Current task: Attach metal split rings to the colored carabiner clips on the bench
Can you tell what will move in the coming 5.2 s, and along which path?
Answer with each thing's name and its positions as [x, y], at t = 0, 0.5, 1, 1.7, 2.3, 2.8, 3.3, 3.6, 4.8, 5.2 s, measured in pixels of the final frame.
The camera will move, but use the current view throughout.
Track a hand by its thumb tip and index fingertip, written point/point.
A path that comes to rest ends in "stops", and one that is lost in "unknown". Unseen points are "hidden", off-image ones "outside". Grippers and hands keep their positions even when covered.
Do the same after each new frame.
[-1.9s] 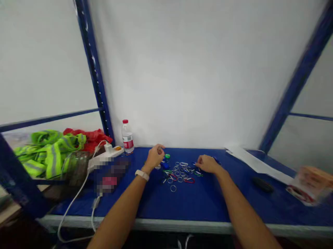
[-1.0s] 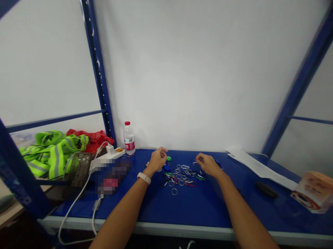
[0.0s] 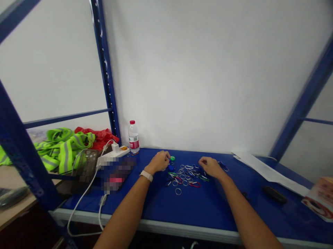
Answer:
left hand: [166, 160]/[170, 159] [170, 164]/[174, 163] [175, 170]/[177, 166] [176, 161]/[177, 156] [174, 168]/[176, 168] [178, 163]/[179, 162] [181, 164]/[181, 167] [180, 163]/[180, 167] [185, 166]/[181, 167] [175, 165]/[176, 163]
right hand: [201, 163]/[199, 165] [199, 161]/[197, 163] [197, 162]/[196, 165] [197, 167]/[196, 165] [198, 169]/[198, 168] [193, 164]/[193, 165] [184, 166]/[182, 165] [186, 167]/[184, 167] [185, 164]/[185, 167] [190, 163]/[191, 166]

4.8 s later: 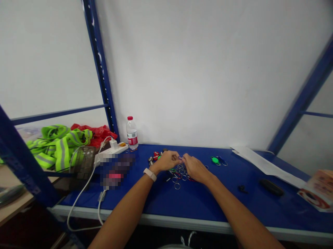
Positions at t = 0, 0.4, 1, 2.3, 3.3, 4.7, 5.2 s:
left hand: [184, 162]/[181, 162] [174, 161]/[175, 158] [173, 166]/[174, 162] [180, 163]/[181, 157] [184, 168]/[185, 159] [175, 152]/[176, 154] [177, 157]/[178, 159]
right hand: [184, 160]/[184, 162] [189, 158]/[190, 161] [183, 168]/[183, 168] [184, 159]/[183, 161] [184, 158]/[183, 160] [193, 162]/[192, 165] [192, 159]/[191, 160]

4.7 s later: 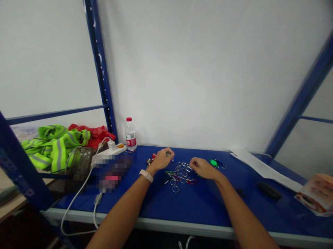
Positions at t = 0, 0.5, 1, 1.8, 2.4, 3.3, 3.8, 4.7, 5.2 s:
blue carabiner clip: hidden hidden hidden hidden [191, 158] [180, 159] [180, 160] stops
left hand: [174, 155]/[174, 156] [176, 160]/[176, 161] [176, 162]/[176, 163] [182, 168]/[181, 170] [172, 170]/[167, 168] [177, 157]/[178, 159] [179, 159]/[179, 159] stops
right hand: [192, 165]/[191, 167] [191, 161]/[189, 163] [190, 159]/[188, 160] [196, 164]/[194, 161] [193, 158]/[191, 157] [182, 158]/[180, 160] [180, 159]/[181, 164] [181, 165]/[182, 164] [181, 164]/[183, 164]

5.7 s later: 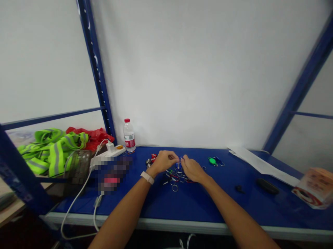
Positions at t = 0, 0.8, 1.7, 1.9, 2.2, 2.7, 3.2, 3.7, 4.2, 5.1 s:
blue carabiner clip: [179, 163] [181, 158] [164, 143] [162, 144] [165, 145] [172, 150] [174, 156] [173, 157] [173, 157] [178, 154]
large silver split ring: [175, 188] [175, 188] [175, 188] [175, 188] [175, 188] [174, 179] [183, 158] [182, 159] [180, 159] [181, 155]
left hand: [178, 160]/[179, 160] [181, 164]/[180, 156] [166, 144]/[165, 145] [164, 143]/[164, 145] [168, 144]/[166, 146] [175, 151]/[174, 151] [179, 157]/[177, 156] [180, 159]/[179, 158] [179, 159]/[178, 158] [180, 154]/[179, 155]
right hand: [182, 160]/[183, 163] [185, 154]/[186, 159] [183, 178]/[184, 179] [182, 184]/[183, 183] [179, 190]/[176, 187] [177, 182]/[176, 182] [184, 159]/[183, 160] [184, 158]/[182, 159] [182, 159]/[182, 160] [182, 154]/[183, 156]

